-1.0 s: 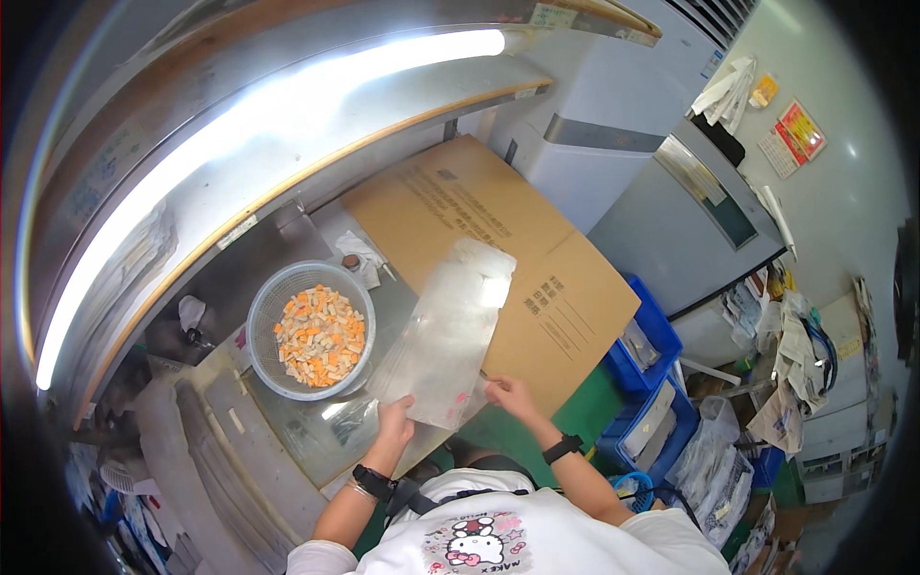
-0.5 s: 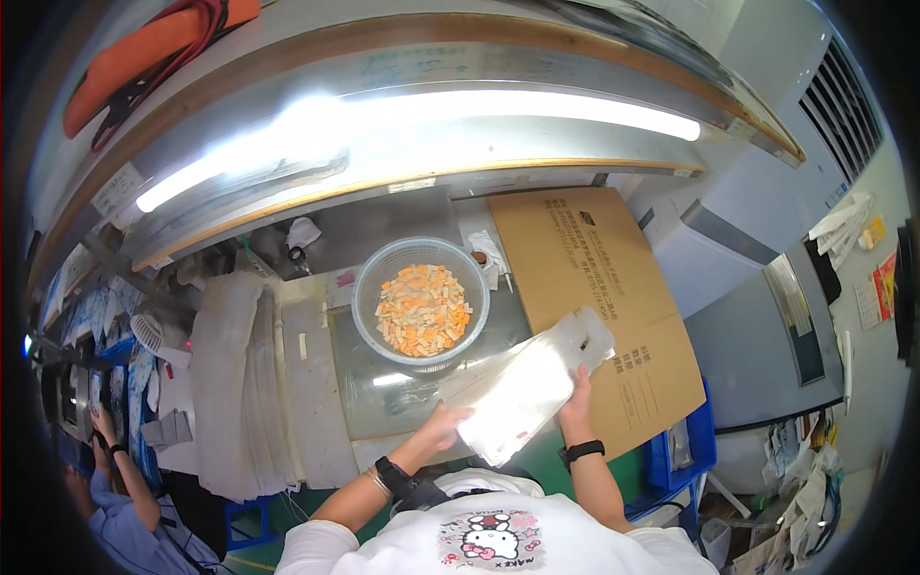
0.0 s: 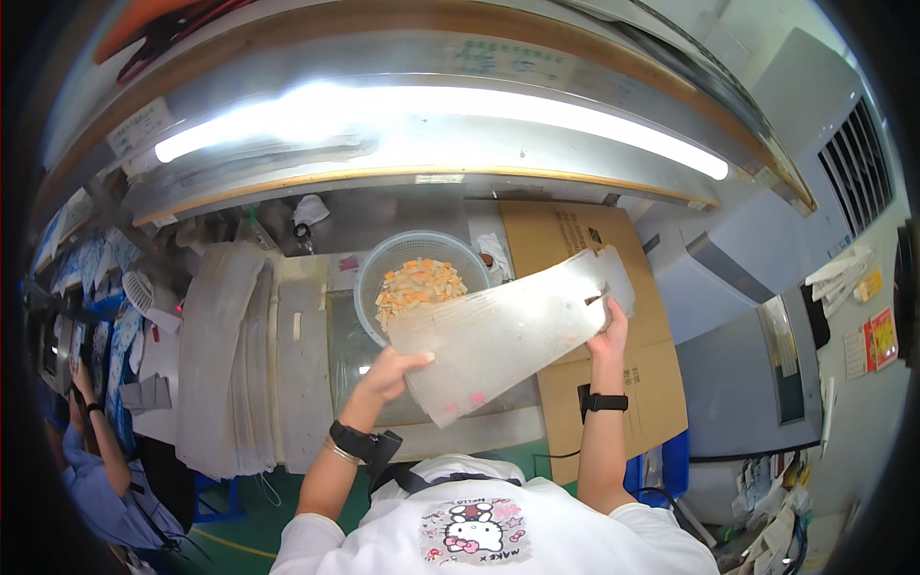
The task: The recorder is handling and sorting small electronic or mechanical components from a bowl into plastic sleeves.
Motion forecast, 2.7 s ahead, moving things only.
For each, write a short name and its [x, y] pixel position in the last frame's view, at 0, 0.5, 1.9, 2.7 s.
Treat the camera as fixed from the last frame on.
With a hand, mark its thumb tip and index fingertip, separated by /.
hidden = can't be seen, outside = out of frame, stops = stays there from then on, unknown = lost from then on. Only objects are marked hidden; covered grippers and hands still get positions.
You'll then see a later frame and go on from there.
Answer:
stack of clear plastic sleeves: [506, 336] [495, 265] [558, 318] [563, 367]
left hand: [429, 358]/[434, 333] [393, 304]/[386, 288] [428, 376]/[432, 367] [424, 398]/[423, 394]
right hand: [611, 297]/[600, 286] [581, 247]/[594, 224] [605, 314]/[625, 274] [616, 349]/[630, 325]

